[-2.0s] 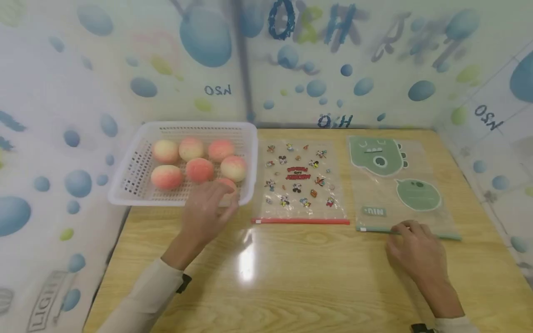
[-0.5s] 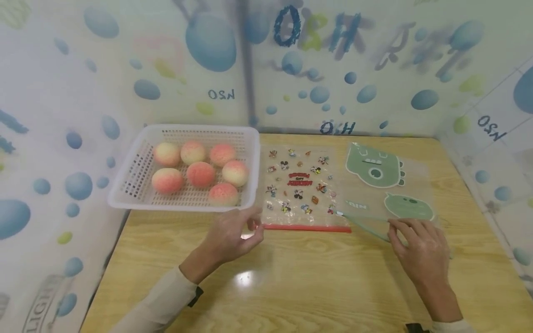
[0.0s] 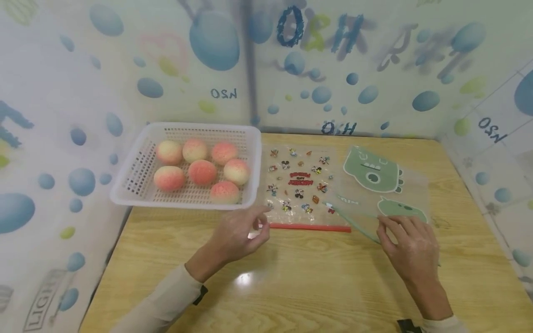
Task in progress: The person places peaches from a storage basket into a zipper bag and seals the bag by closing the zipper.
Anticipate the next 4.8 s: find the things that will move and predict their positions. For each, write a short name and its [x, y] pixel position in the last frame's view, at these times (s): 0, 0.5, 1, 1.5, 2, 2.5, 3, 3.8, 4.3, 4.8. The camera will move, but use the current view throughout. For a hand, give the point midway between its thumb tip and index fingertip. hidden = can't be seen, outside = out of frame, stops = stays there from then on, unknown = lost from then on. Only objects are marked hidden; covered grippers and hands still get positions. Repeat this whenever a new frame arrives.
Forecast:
clear zipper bag with green dinosaur print: [383, 191] [373, 195] [364, 196] [358, 197] [356, 196] [355, 195] [352, 193] [359, 194] [367, 192] [363, 198]
left hand: [265, 218] [276, 228] [311, 232] [319, 210] [318, 204] [316, 196] [316, 196] [321, 192] [324, 190] [326, 191]
right hand: [379, 219] [364, 217] [347, 218] [339, 219] [345, 225] [354, 235] [368, 231] [378, 226] [371, 225] [363, 224]

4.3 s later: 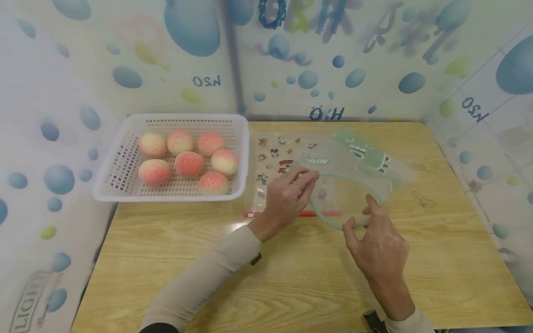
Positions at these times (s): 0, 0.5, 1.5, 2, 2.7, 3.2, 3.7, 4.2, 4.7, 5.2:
clear zipper bag with green dinosaur print: [355, 176] [351, 182] [342, 180] stops
pink and yellow peach: [213, 184] [213, 184] [213, 184] [213, 184] [214, 182] [215, 182] [215, 183] [214, 181] [217, 177] [221, 172]
left hand: [313, 176] [314, 177] [258, 185] [225, 172] [213, 177] [213, 183] [211, 183] [211, 181] [214, 175] [218, 171]
right hand: [359, 208] [351, 207] [343, 201] [342, 200] [341, 202] stops

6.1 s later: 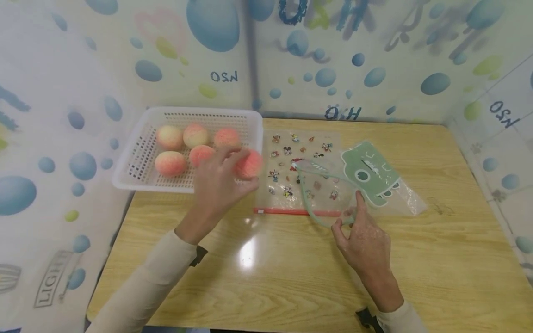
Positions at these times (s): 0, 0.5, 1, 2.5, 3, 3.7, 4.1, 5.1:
pink and yellow peach: [247, 165] [277, 177] [302, 194] [323, 190] stops
left hand: [249, 164] [275, 179] [300, 197] [295, 199] [286, 194] [270, 183] [253, 169] [235, 157]

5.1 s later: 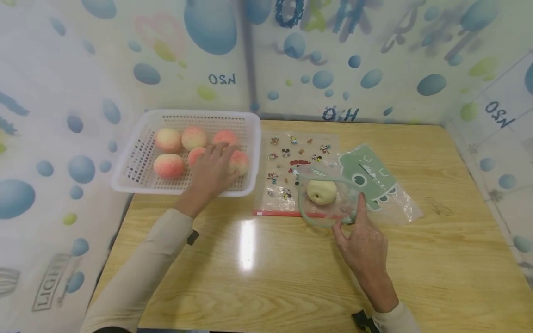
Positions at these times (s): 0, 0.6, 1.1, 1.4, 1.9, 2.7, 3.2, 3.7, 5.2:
pink and yellow peach: [236, 163] [236, 163] [237, 163] [236, 163] [237, 163] [234, 157] [242, 153] [261, 156] [305, 201]
left hand: [233, 159] [234, 160] [235, 163] [235, 163] [235, 165] [230, 157] [237, 154] [254, 162] [304, 207]

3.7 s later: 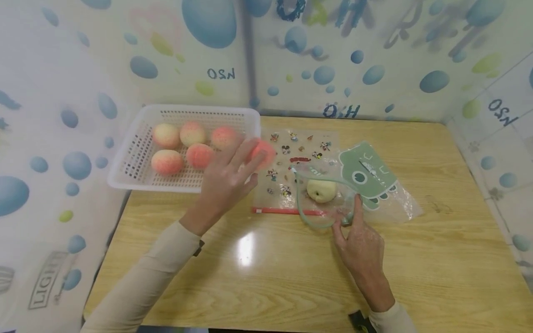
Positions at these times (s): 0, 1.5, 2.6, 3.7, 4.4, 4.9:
pink and yellow peach: [261, 154] [305, 199] [313, 199] [322, 195] [318, 196] [318, 196]
left hand: [254, 159] [303, 205] [304, 204] [305, 209] [287, 212] [263, 201]

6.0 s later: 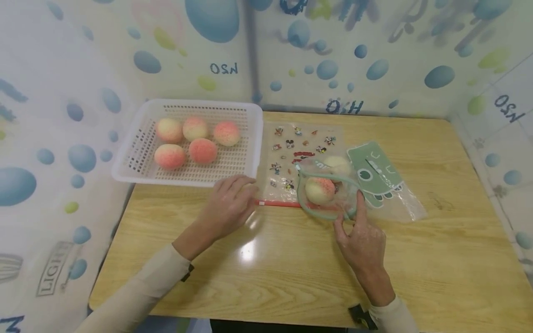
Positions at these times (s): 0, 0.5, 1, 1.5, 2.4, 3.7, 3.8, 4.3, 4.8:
pink and yellow peach: [203, 151] [203, 151] [203, 151] [205, 152] [205, 152] [215, 145] [216, 143] [261, 163] [301, 200]
left hand: [250, 195] [222, 165] [206, 145] [206, 148] [203, 152] [213, 145] [214, 144] [258, 169] [297, 204]

